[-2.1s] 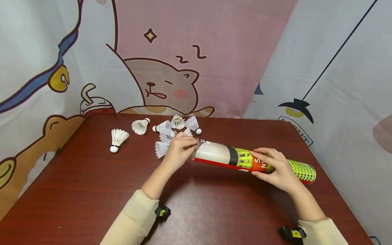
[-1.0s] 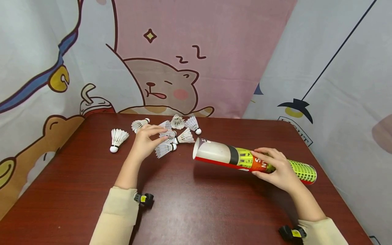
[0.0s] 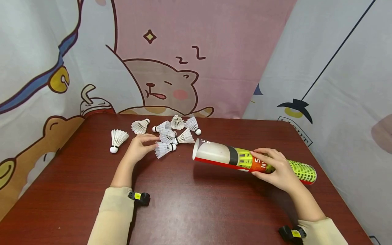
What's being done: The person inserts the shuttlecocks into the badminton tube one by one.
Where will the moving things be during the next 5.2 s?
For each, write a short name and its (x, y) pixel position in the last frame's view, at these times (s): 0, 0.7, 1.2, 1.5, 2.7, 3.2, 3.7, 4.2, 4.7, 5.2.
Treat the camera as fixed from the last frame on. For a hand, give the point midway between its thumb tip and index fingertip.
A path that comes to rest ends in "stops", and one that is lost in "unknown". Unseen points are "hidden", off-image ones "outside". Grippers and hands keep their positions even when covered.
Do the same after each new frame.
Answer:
white shuttlecock: (165, 149) (165, 151) (165, 152) (166, 151) (179, 145) (188, 151) (191, 153) (192, 155) hidden hidden
left hand: (162, 143) (164, 145) (165, 144) (166, 143) (176, 137) (189, 143) (196, 147) (199, 150) (201, 151) (192, 142)

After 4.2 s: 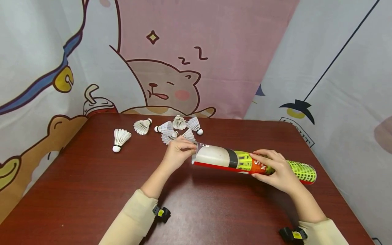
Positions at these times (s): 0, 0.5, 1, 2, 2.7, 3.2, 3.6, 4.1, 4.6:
left hand: (201, 150) (202, 151) (194, 142) (169, 133) (168, 134) (166, 135) (166, 135) (167, 133) (168, 132)

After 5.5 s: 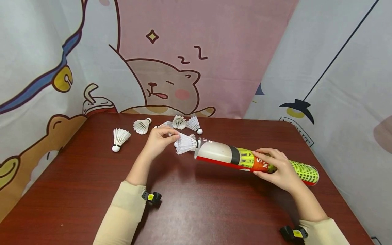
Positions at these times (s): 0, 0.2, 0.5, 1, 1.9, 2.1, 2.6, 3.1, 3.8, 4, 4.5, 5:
white shuttlecock: (187, 144) (189, 146) (193, 150) (195, 151) hidden hidden hidden hidden hidden hidden hidden hidden
left hand: (183, 136) (187, 138) (194, 141) (200, 144) (202, 149) (202, 147) (195, 140) (177, 132) (152, 127) stops

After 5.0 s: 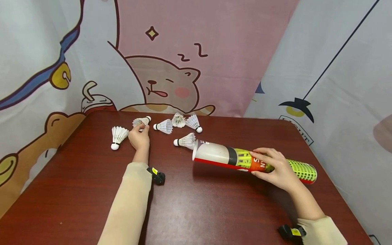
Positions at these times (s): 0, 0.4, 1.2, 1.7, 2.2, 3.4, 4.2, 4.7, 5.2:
cream-white feather shuttlecock: (142, 122) (146, 123) (155, 118) (173, 116) (182, 122) (191, 142) (194, 146) hidden hidden
left hand: (150, 125) (148, 125) (152, 122) (167, 120) (175, 126) (188, 149) (198, 153) (199, 154) (201, 155)

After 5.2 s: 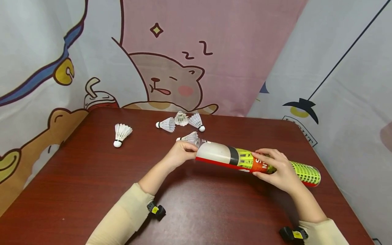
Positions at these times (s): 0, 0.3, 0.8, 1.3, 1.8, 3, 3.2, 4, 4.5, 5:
left hand: (204, 155) (203, 155) (197, 143) (186, 128) (178, 120) (171, 122) (169, 122) (164, 123) (164, 122) (169, 121)

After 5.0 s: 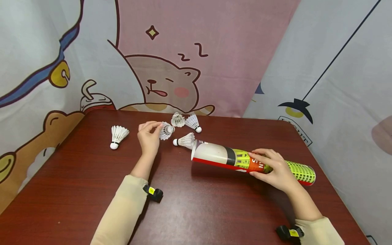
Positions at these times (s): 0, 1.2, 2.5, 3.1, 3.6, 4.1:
white shuttlecock: (166, 131) (178, 142) (188, 152) (189, 153) hidden hidden
left hand: (165, 123) (178, 134) (192, 146) (194, 150) (198, 154) (198, 152)

